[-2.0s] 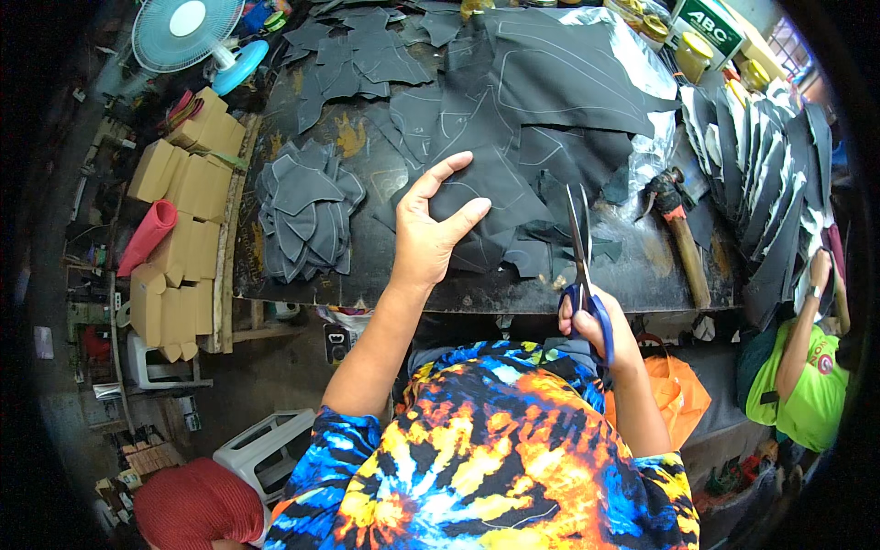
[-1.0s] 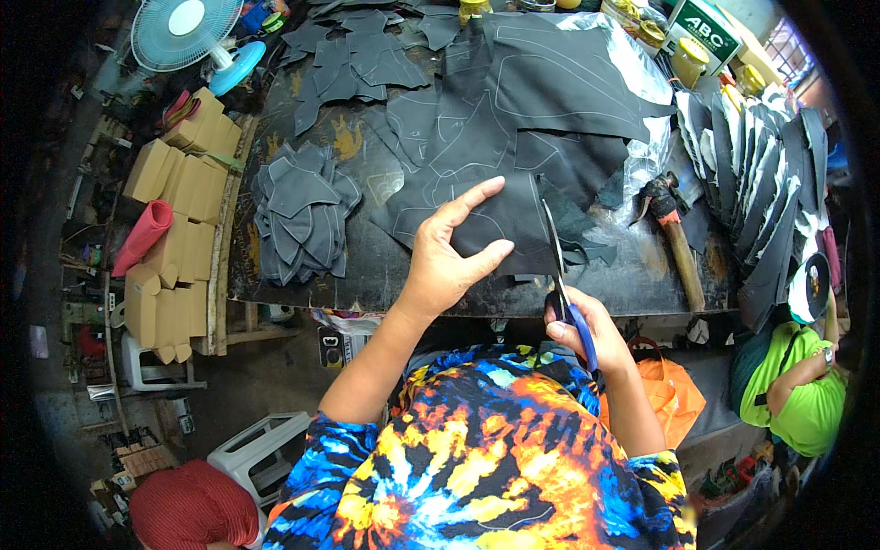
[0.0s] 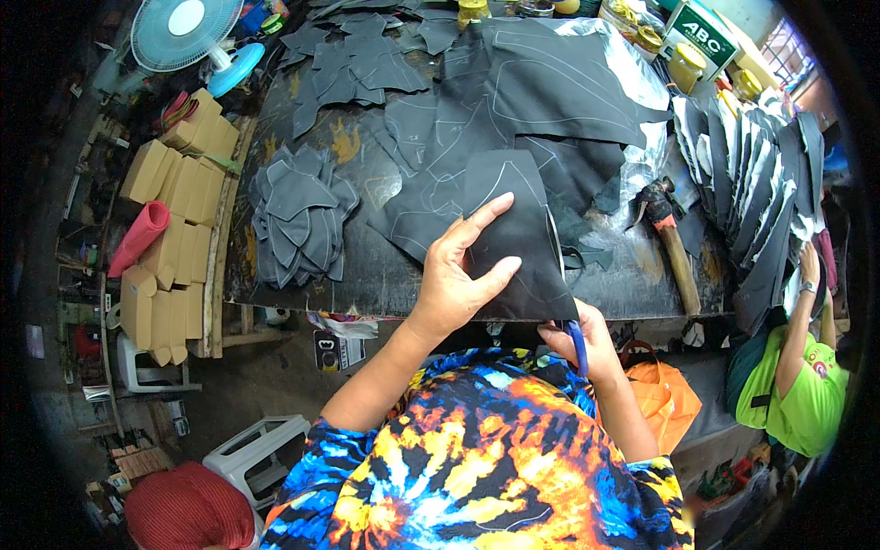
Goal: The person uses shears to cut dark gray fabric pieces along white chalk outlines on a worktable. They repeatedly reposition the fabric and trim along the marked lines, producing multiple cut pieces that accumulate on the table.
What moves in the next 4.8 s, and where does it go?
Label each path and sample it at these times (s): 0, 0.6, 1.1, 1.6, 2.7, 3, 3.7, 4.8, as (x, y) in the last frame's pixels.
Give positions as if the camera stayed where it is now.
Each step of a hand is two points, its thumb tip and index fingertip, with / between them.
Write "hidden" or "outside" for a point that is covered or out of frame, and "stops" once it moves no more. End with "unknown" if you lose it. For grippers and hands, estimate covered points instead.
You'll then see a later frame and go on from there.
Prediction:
blue-handled shears: (571, 319) (570, 345) (562, 304) (558, 300) (607, 225) (614, 224) (549, 272) (556, 283)
long gray fabric piece: (520, 241) (531, 248) (523, 246) (523, 244) (270, 111) stops
left hand: (514, 263)/(508, 201) (527, 262)/(517, 210) (520, 256)/(522, 212) (523, 260)/(523, 215) (499, 229)/(496, 186) (550, 271)/(538, 210) (537, 221)/(518, 169) (522, 224)/(509, 168)
right hand: (540, 333)/(544, 326) (537, 336)/(536, 309) (542, 338)/(544, 320) (534, 330)/(540, 327) (564, 242)/(567, 240) (577, 243)/(574, 240) (515, 298)/(531, 291) (538, 321)/(556, 324)

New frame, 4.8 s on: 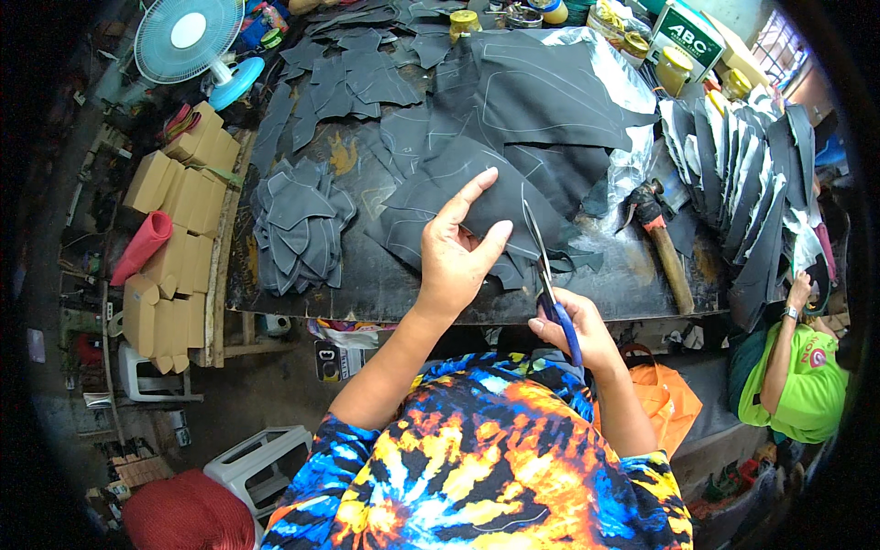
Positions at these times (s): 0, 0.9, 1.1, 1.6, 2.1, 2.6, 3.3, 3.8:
blue-handled shears: (547, 286) (554, 287) (554, 281) (546, 282) (554, 306) (552, 310) (547, 308) (562, 321)
small gray fabric cutout: hidden hidden hidden hidden hidden hidden (512, 263) (537, 278)
left hand: (510, 228)/(496, 175) (540, 255)/(513, 192) (522, 238)/(507, 192) (519, 236)/(495, 178) (504, 252)/(504, 185) (499, 263)/(511, 199) (505, 258)/(494, 193) (530, 279)/(526, 234)
right hand: (530, 323)/(548, 326) (520, 309)/(531, 308) (528, 312)/(542, 316) (518, 315)/(532, 309) (545, 353)/(548, 343) (542, 348)/(562, 342) (522, 337)/(524, 330) (521, 326)/(522, 305)

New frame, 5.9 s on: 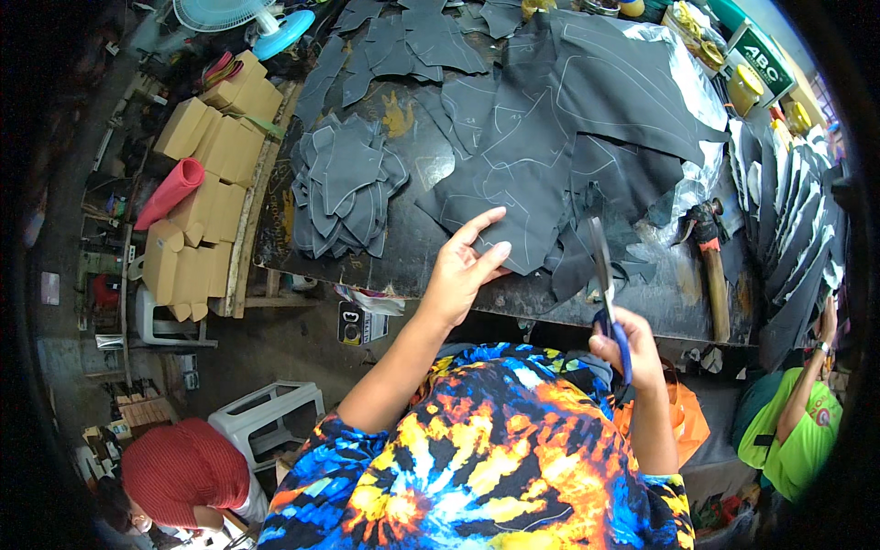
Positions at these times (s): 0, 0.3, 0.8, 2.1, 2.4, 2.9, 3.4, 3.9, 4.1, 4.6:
blue-handled shears: (609, 305) (586, 323) (580, 312) (585, 325) (584, 326) (577, 310) (531, 301) (522, 293) (520, 283) (496, 252)
large chalk-marked gray fabric sheet: (564, 131) (571, 129) (578, 129) (583, 139) (585, 138) (584, 148) (555, 168) (554, 170) (552, 162) (551, 150)
left hand: (507, 250)/(504, 212) (543, 248)/(529, 192) (549, 264)/(539, 207) (567, 289)/(561, 265) (569, 295)/(563, 269) (512, 281)/(512, 246) (469, 293)/(469, 253) (468, 309)/(473, 263) (467, 301)/(456, 251) (448, 283)/(429, 248)
right hand: (589, 340)/(602, 341) (575, 363)/(581, 360) (562, 346)/(579, 346) (557, 360)/(568, 359) (555, 347)/(565, 347) (568, 355)/(569, 354) (517, 344)/(533, 333) (512, 339)/(532, 339) (509, 325)/(528, 322) (488, 288)/(505, 289)

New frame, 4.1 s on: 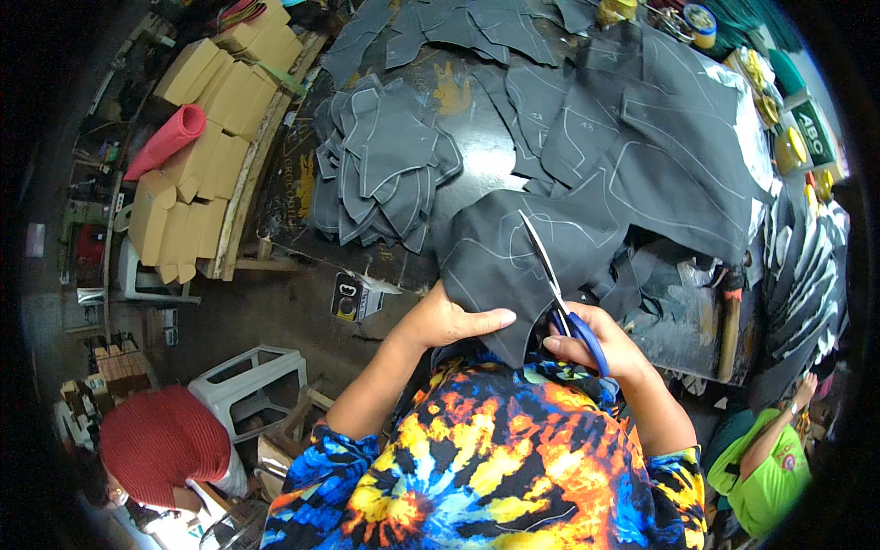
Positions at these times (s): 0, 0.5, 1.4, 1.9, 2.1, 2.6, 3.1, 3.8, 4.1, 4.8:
blue-handled shears: (561, 302) (547, 269) (601, 313) (599, 328) (598, 330) (599, 331) (613, 350) (610, 345) (614, 345) (657, 316)
large chalk-marked gray fabric sheet: (619, 186) (626, 175) (645, 184) (645, 188) (647, 188) (650, 182) (649, 181) (652, 188) (656, 192) (647, 195)
curved gray fabric cutout: hidden hidden hidden hidden hidden (599, 338) (614, 354) (591, 363) (610, 359) (411, 153)
left hand: (507, 314)/(499, 256) (494, 296)/(479, 255) (520, 278)/(504, 185) (556, 288)/(570, 206) (554, 278)/(564, 198) (574, 289)/(567, 198) (584, 288)/(574, 206) (574, 327)/(601, 256) (581, 338)/(612, 279) (530, 215)/(485, 121)
right hand: (544, 344)/(562, 343) (533, 306)/(548, 307) (599, 370)/(592, 352) (589, 377)/(602, 361) (588, 376)/(603, 368) (577, 369)/(594, 361) (571, 363)/(567, 331) (597, 385)/(616, 384) (606, 394)/(621, 384) (634, 354)/(642, 352)

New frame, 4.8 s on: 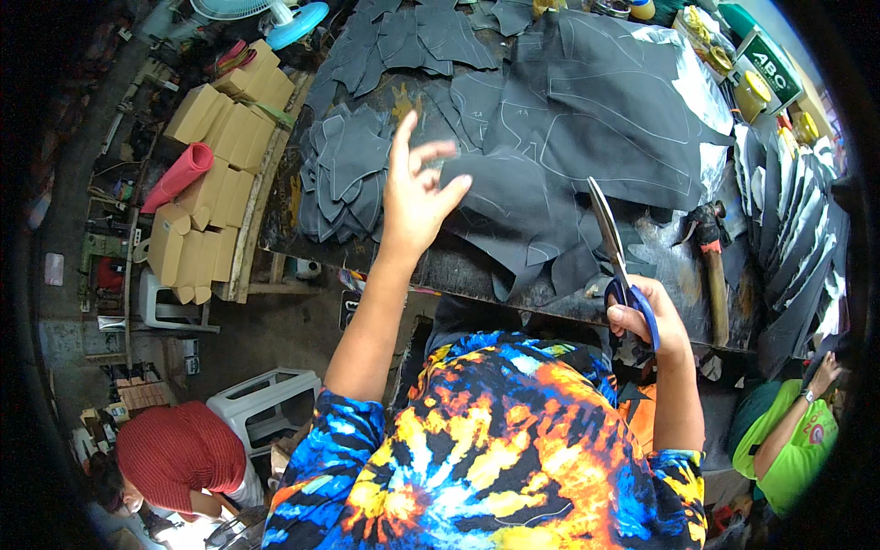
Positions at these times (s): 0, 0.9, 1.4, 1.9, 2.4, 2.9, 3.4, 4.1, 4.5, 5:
blue-handled shears: (622, 275) (572, 285) (581, 298) (588, 298) (597, 308) (583, 292) (583, 285) (624, 278) (600, 288) (594, 295)
large chalk-marked gray fabric sheet: (584, 158) (582, 142) (583, 145) (589, 143) (592, 142) (592, 144) (591, 144) (582, 145) (579, 147) (590, 143)
narrow gray fabric cutout: hidden hidden hidden hidden (564, 254) (543, 261) (552, 263) (367, 162) stops
left hand: (475, 195)/(427, 124) (544, 232)/(526, 168) (532, 223)/(475, 149) (542, 236)/(542, 184) (554, 246)/(547, 188) (550, 228)/(545, 195) (561, 239)/(561, 200) (385, 139)/(378, 113) (505, 196)/(493, 159) (512, 198)/(530, 173)
right hand: (603, 315)/(614, 314) (552, 326)/(566, 318) (561, 330)/(582, 334) (563, 333)/(577, 326) (557, 321)/(562, 313) (554, 333)/(566, 321) (556, 319)/(573, 323) (593, 302)/(602, 306) (576, 315)/(589, 320) (568, 333)/(583, 333)

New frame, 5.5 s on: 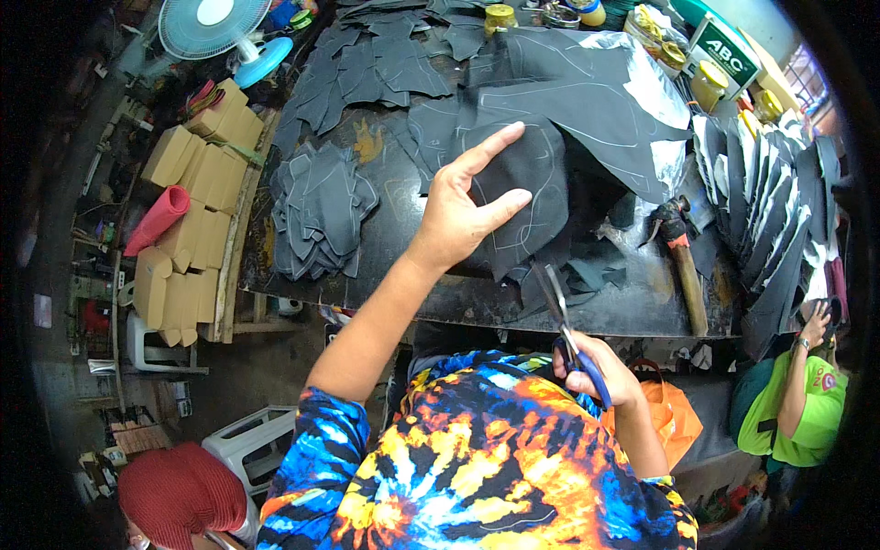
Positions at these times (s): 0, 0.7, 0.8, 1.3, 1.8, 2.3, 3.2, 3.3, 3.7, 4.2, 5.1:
blue-handled shears: (568, 337) (591, 326) (591, 326) (588, 317) (594, 317) (590, 322) (569, 320) (565, 320) (555, 324) (557, 328) (552, 308)
large chalk-marked gray fabric sheet: (557, 137) (563, 164) (565, 164) (562, 170) (562, 183) (562, 181) (556, 212) (556, 211) (558, 213) (557, 215) (548, 223)
left hand: (527, 205)/(521, 136) (543, 245)/(536, 179) (542, 249)/(538, 183) (546, 254)/(527, 176) (554, 255)/(553, 189) (551, 259)/(550, 199) (512, 274)/(524, 212) (507, 275)/(519, 215) (511, 286)/(522, 221) (515, 296)/(518, 218) (480, 310)/(506, 235)
right hand: (561, 385)/(564, 367) (566, 353)/(579, 357) (566, 354)/(578, 360) (567, 351)/(582, 356) (569, 350)/(578, 347) (566, 354)/(579, 356) (563, 365)/(580, 361) (559, 366)/(575, 362) (540, 360)/(555, 359) (532, 357)/(549, 362) (554, 344)/(571, 343)

